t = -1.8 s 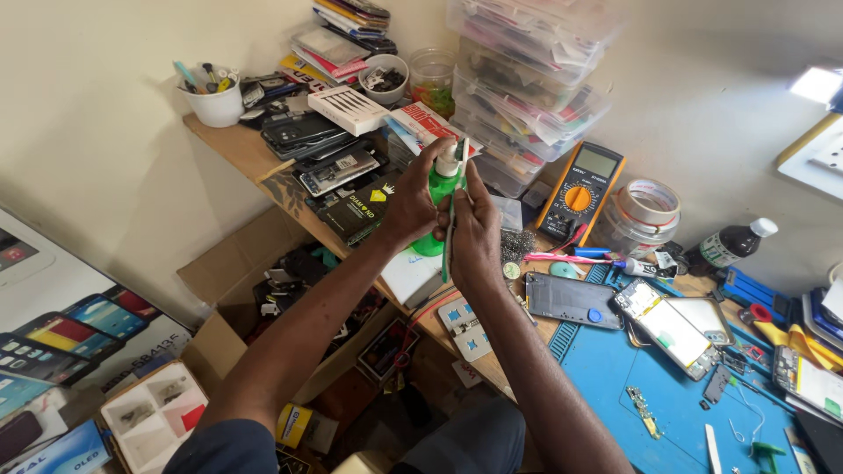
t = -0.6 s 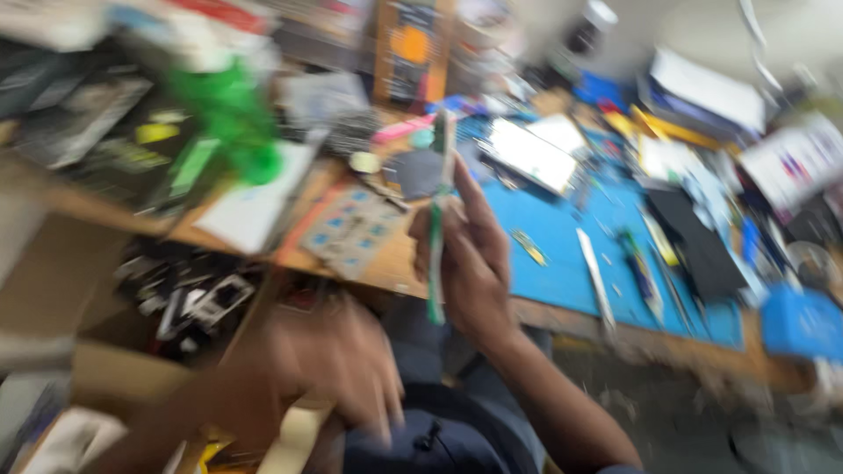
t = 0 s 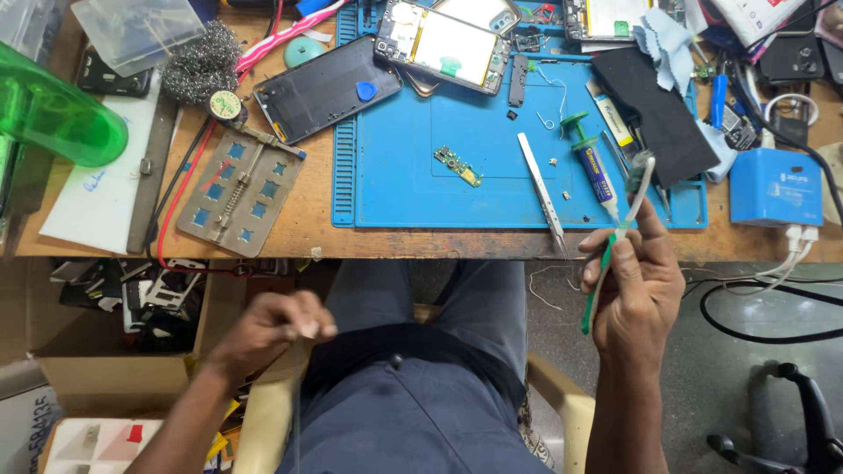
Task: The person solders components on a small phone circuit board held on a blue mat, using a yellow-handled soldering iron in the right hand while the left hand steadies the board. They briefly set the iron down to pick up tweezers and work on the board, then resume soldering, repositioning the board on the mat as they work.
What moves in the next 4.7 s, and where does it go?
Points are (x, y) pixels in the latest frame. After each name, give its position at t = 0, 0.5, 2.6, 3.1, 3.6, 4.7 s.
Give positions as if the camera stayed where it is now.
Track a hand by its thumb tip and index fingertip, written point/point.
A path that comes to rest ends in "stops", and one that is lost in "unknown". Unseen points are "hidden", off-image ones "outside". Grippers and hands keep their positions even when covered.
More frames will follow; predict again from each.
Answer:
green and white toothbrush: (613, 241) (568, 233) (544, 248) (544, 245) (542, 244) (471, 190)
left hand: (299, 337)/(306, 337) outside outside unknown
right hand: (620, 239)/(636, 191) (568, 236)/(581, 187) (538, 247)/(551, 204) (538, 240)/(549, 198) (537, 243)/(548, 200) (465, 223)/(464, 178)

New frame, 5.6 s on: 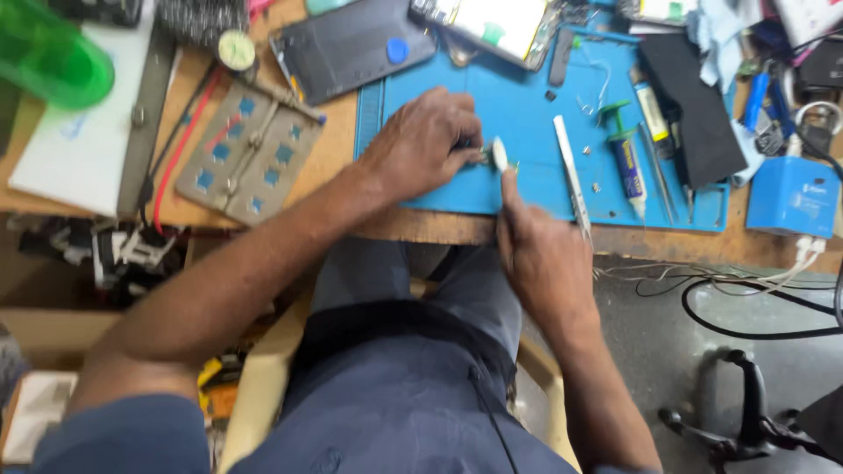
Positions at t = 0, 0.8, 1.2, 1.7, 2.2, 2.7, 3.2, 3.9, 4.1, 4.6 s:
green and white toothbrush: (504, 178) (502, 175) (658, 145) (658, 158) stops
small green circuit board: (487, 158) (490, 157) (508, 159) (501, 162) (502, 159) stops
metal tweezers: (573, 176) (573, 176) (573, 176) (580, 174) (597, 191) (563, 213) (560, 216) (554, 220) stops
left hand: (478, 159)/(467, 150) (481, 159)/(474, 145) (499, 159)/(504, 139) (489, 162)/(487, 143) (489, 161)/(483, 144) (486, 156)/(478, 143) stops
right hand: (502, 214)/(509, 162) (506, 205)/(512, 155) (669, 159)/(695, 121) (591, 206)/(602, 182) (549, 175)/(567, 161) (524, 169)/(534, 156) (520, 169)/(527, 155) stops

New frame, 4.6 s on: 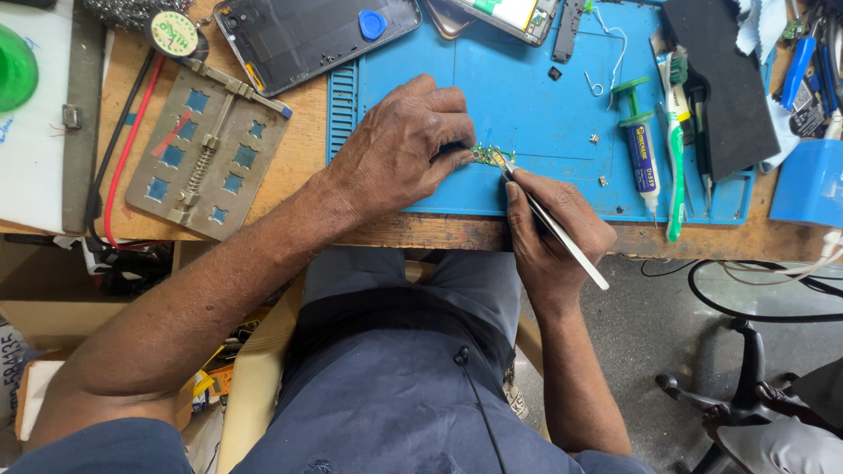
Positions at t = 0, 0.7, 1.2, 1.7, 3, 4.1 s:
small green circuit board: (491, 155) (542, 173) (520, 182) (489, 178) (480, 150) (475, 142)
metal tweezers: (556, 228) (588, 105) (584, 128) stops
yellow-handled soldering iron: outside outside outside outside (683, 187) (633, 166)
left hand: (472, 162)/(464, 146) (517, 162)/(536, 140) (505, 187)/(501, 150) (488, 170)/(494, 129) (462, 184)/(485, 129) (456, 173)/(480, 121)
right hand: (513, 185)/(520, 173) (683, 152)/(710, 140) unknown

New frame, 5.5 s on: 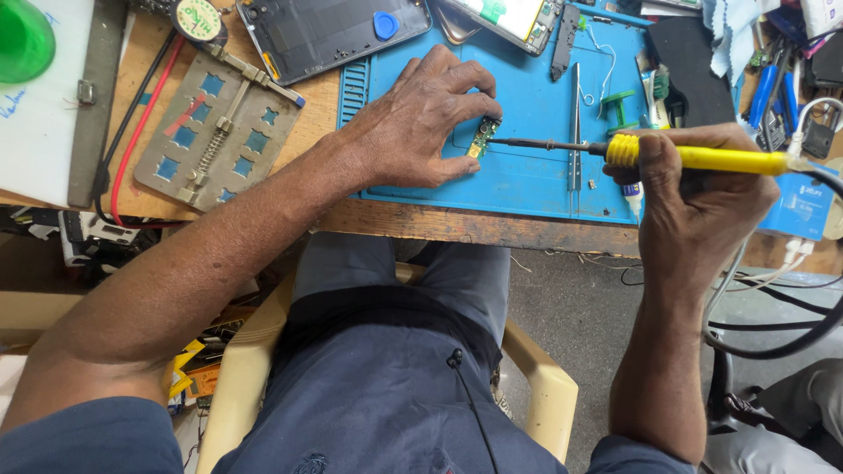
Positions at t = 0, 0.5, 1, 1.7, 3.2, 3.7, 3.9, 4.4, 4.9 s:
yellow-handled soldering iron: (626, 150) (629, 145) (630, 143) (634, 138) (631, 139) (631, 140) (633, 139) (679, 185) (700, 218)
left hand: (465, 166)/(490, 119) (465, 165)/(489, 118) (465, 165)/(489, 117) (466, 164)/(491, 116) (464, 164)/(489, 117) (465, 164)/(489, 118) (464, 164)/(486, 119) (454, 152)/(493, 110) (458, 149)/(499, 103)
right hand: (648, 130)/(655, 141) (656, 128)/(660, 138) (657, 122)/(659, 137) (662, 121)/(664, 129) (658, 122)/(660, 134) (658, 121)/(658, 132) (662, 121)/(663, 131) (730, 183)/(717, 187) (756, 229)/(745, 225)

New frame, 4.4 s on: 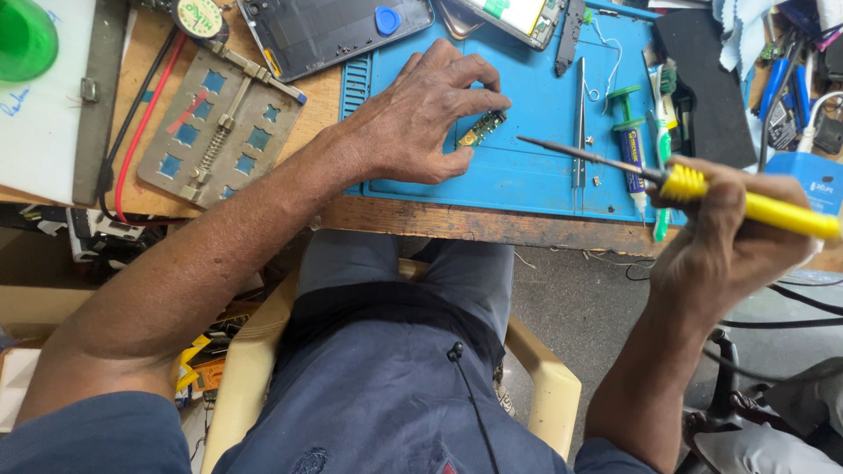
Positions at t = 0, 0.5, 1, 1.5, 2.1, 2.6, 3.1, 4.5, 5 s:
small green circuit board: (482, 128) (488, 126) (490, 128) (488, 127) (486, 129) (485, 128) (491, 148) (494, 139) (494, 139)
yellow-handled soldering iron: (682, 183) (703, 217) (633, 173) (622, 168) (623, 152) (649, 167) (664, 182) (617, 167) (622, 155)
left hand: (456, 149)/(494, 106) (459, 145)/(500, 100) (474, 160)/(493, 108) (469, 158)/(489, 106) (466, 158)/(488, 105) (472, 161)/(488, 104) (483, 150)/(490, 117) (468, 129)/(469, 120) (469, 129)/(468, 121)
right hand: (735, 181)/(722, 185) (760, 228)/(749, 224) (671, 169)/(669, 168) (656, 154)/(654, 162) (657, 133)/(655, 149) (691, 152)/(681, 162) (708, 180)/(701, 174) (617, 165)/(646, 153) (622, 151)/(655, 136)

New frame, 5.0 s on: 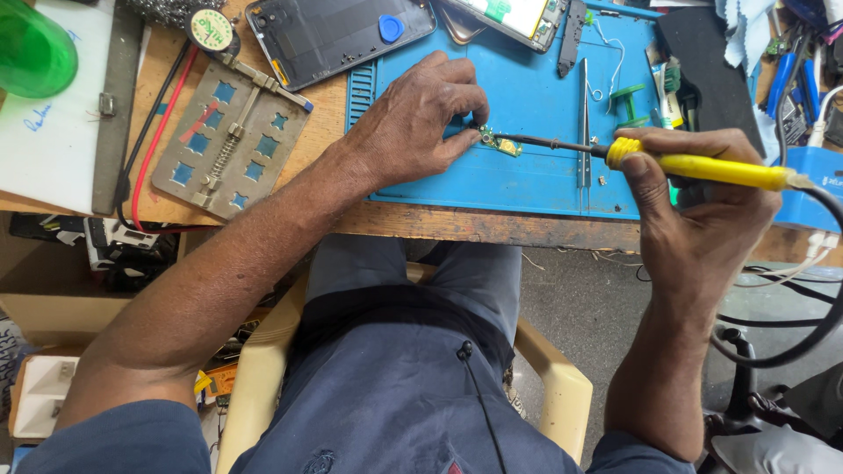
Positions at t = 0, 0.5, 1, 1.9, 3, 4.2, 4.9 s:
yellow-handled soldering iron: (624, 154) (632, 146) (639, 139) (640, 132) (691, 134) (623, 149) (622, 148)
right hand: (624, 150)/(656, 134) (628, 138)/(660, 127) (634, 131)/(666, 119) (639, 124)/(669, 110) (685, 127)/(713, 123) (623, 145)/(653, 131) (623, 139)/(654, 128)

